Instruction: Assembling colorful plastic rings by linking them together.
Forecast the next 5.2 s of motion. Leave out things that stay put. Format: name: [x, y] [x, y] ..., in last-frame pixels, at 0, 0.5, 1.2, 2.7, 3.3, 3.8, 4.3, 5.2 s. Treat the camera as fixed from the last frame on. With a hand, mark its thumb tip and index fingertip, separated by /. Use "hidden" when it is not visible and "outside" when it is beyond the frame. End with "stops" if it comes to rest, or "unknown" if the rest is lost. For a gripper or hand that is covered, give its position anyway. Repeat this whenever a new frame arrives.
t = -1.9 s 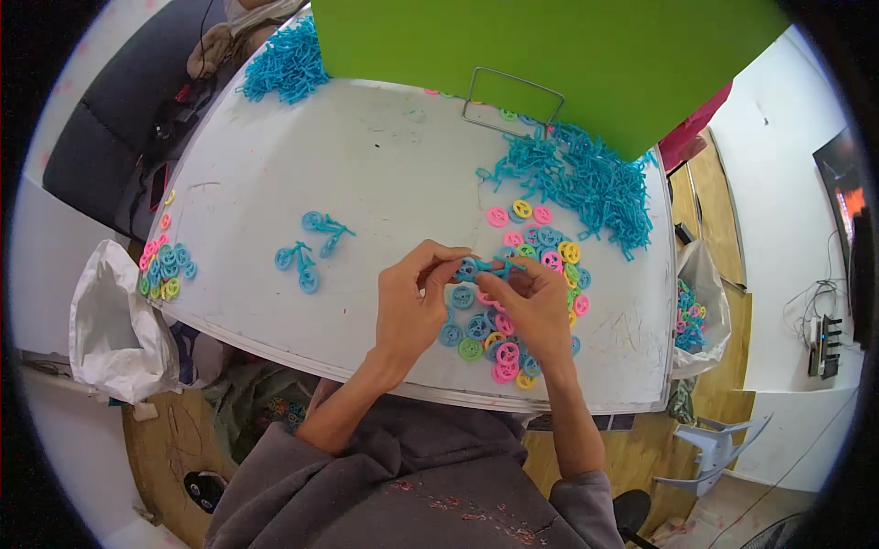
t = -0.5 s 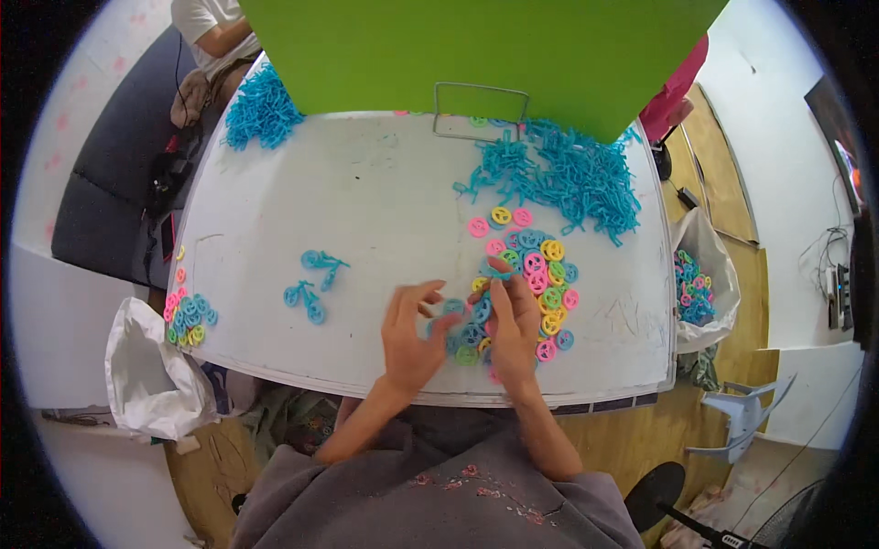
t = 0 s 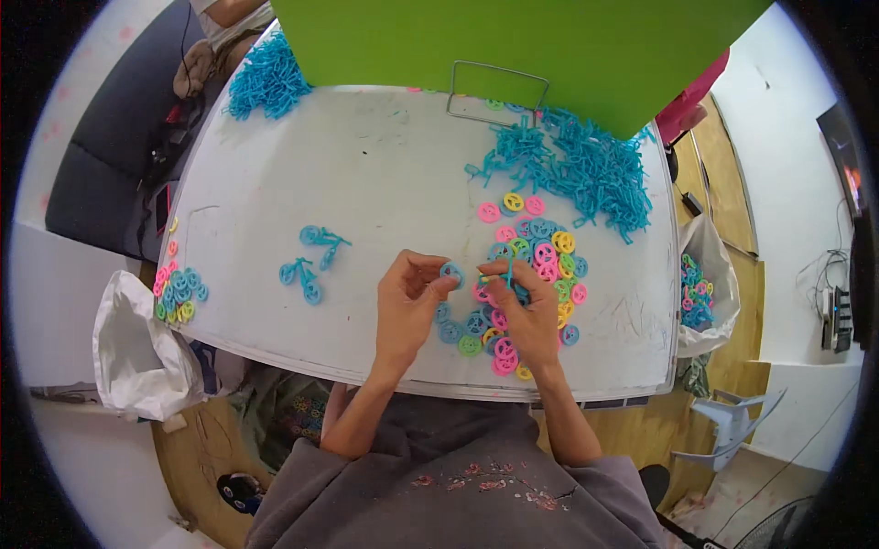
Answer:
teal toy bicycle frame with blue wheel: [510, 277] [491, 294] [498, 286] [477, 285] [480, 284] [476, 288] [325, 267] [330, 294]
blue plastic wheel: [450, 274] [455, 285] [463, 287] [455, 281] [456, 281] [457, 284] [333, 287] [327, 313]
blue plastic wheel: [441, 313] [441, 313] [441, 313] [441, 313] [441, 313] [441, 313] [441, 313] [436, 268]
left hand: [455, 279]/[446, 265] [458, 287]/[448, 276] [456, 289]/[455, 278] [443, 277]/[455, 259] [444, 278]/[457, 263] [439, 282]/[452, 272] [316, 260]/[310, 241] [438, 267]/[434, 262]
right hand: [490, 283]/[485, 270] [477, 299]/[481, 288] [484, 293]/[489, 287] [467, 291]/[474, 284] [467, 286]/[476, 284] [478, 297]/[478, 285] [552, 225]/[550, 213] [488, 246]/[495, 230]

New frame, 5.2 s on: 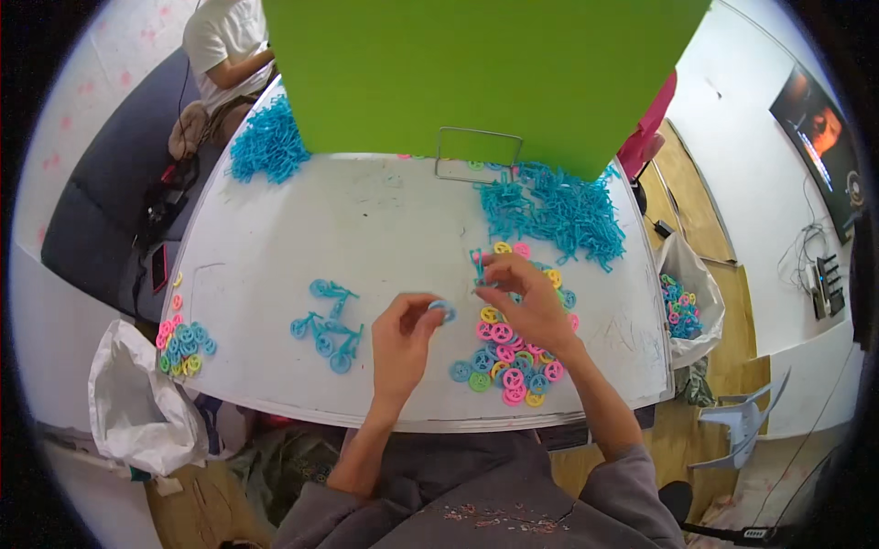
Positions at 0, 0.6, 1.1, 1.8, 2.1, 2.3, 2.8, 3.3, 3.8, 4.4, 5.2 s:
blue plastic wheel: [441, 310] [441, 300] [448, 304] [447, 306] [451, 304] [451, 307] [454, 308] [444, 314] [491, 294] [533, 272] hidden
teal toy bicycle frame: [481, 273] [464, 311] [475, 302] [471, 301] [466, 319] [468, 320] [468, 308] [462, 314] [507, 285] [535, 255] [537, 254]
yellow plastic wheel: [503, 248] [503, 248] [503, 248] [503, 248] [503, 248] [503, 248] [503, 248] [503, 248] [503, 248] [500, 249] [484, 280]
left hand: [442, 311]/[438, 306] [427, 291]/[438, 289] [441, 294]/[444, 297] [446, 304]/[447, 297] [442, 301]/[453, 289] [442, 301]/[453, 289] [442, 305]/[451, 294] [433, 301]/[444, 294] [452, 258]/[462, 262] [499, 251]/[487, 239] [485, 252]/[486, 237]
right hand: [483, 288]/[487, 273] [474, 318]/[463, 288] [465, 313]/[466, 300] [463, 310]/[462, 295] [464, 315]/[465, 304] [465, 312]/[467, 307] [465, 310]/[473, 303] [455, 320]/[462, 308] [509, 284]/[510, 273] [545, 250]/[534, 249] [539, 255]/[533, 252]

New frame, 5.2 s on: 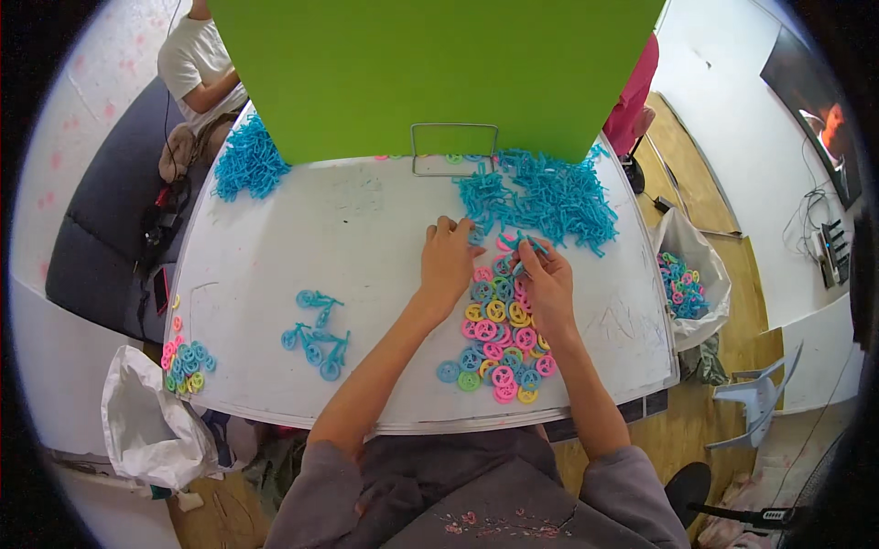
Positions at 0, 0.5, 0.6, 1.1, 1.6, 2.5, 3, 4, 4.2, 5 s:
teal toy bicycle frame: [522, 244] [496, 265] [489, 272] [478, 282] [478, 286] [486, 272] [486, 273] [360, 298] stops
blue plastic wheel: [475, 236] [463, 256] [460, 265] [452, 275] [452, 279] [467, 276] [459, 279] [340, 298] stops
teal toy bicycle frame: hidden hidden hidden hidden hidden hidden hidden [471, 242] [468, 258] [499, 255]
yellow plastic wheel: [469, 276] [456, 301] stops
left hand: [471, 246]/[471, 230] [448, 253]/[456, 249] [449, 258]/[456, 251] [450, 269]/[452, 265] [446, 275]/[447, 270] [454, 271]/[470, 266] [459, 278]/[466, 270] [459, 262]/[449, 224] [456, 257]/[457, 228] [458, 255]/[448, 247]
right hand: [524, 245]/[518, 243] [496, 271]/[500, 262] [488, 279]/[493, 269] [482, 288]/[488, 276] [481, 293]/[484, 284] [486, 274]/[483, 276] [485, 282]/[486, 273] [484, 250]/[475, 258] [485, 264]/[474, 273] [501, 262]/[497, 249]

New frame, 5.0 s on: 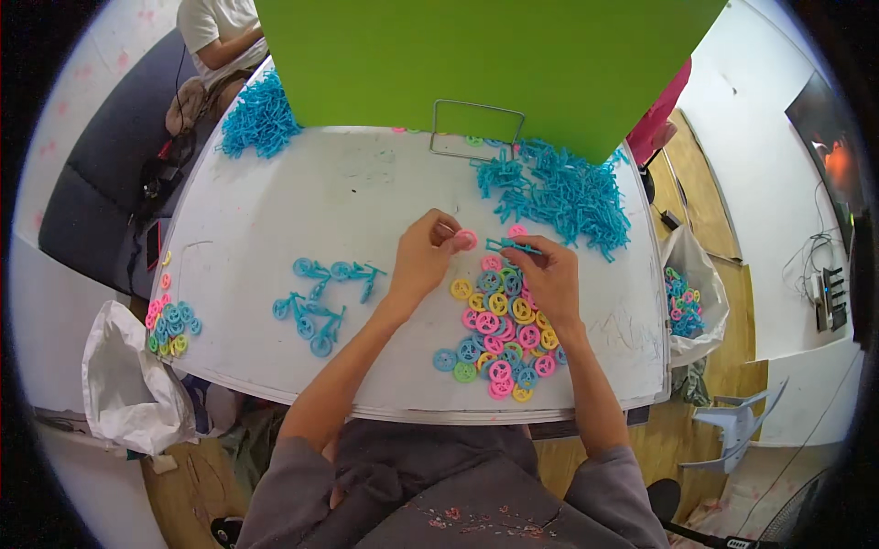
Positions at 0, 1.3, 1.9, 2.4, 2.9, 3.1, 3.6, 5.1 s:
teal toy bicycle frame: [511, 246] [503, 255] [509, 252] [509, 241] [541, 237] [534, 246] [516, 253] [494, 251]
pink plastic wheel: [466, 240] [487, 253] [485, 251] [483, 247] [534, 276] hidden hidden hidden
pink plastic wheel: [492, 264] [492, 264] [492, 264] [492, 264] [493, 261] [486, 253] [485, 245] [478, 247]
left hand: [468, 240]/[459, 230] [473, 252]/[492, 237] [472, 250]/[490, 238] [476, 252]/[489, 233] [488, 261]/[486, 244] [483, 258]/[478, 246] [483, 239]/[483, 236] [475, 240]/[478, 236]
right hand: [512, 254]/[510, 239] [500, 250]/[491, 255] [504, 254]/[506, 252] [507, 246]/[511, 228] [535, 232]/[526, 220] [521, 240]/[509, 231] [501, 257]/[497, 242] [494, 260]/[497, 243]

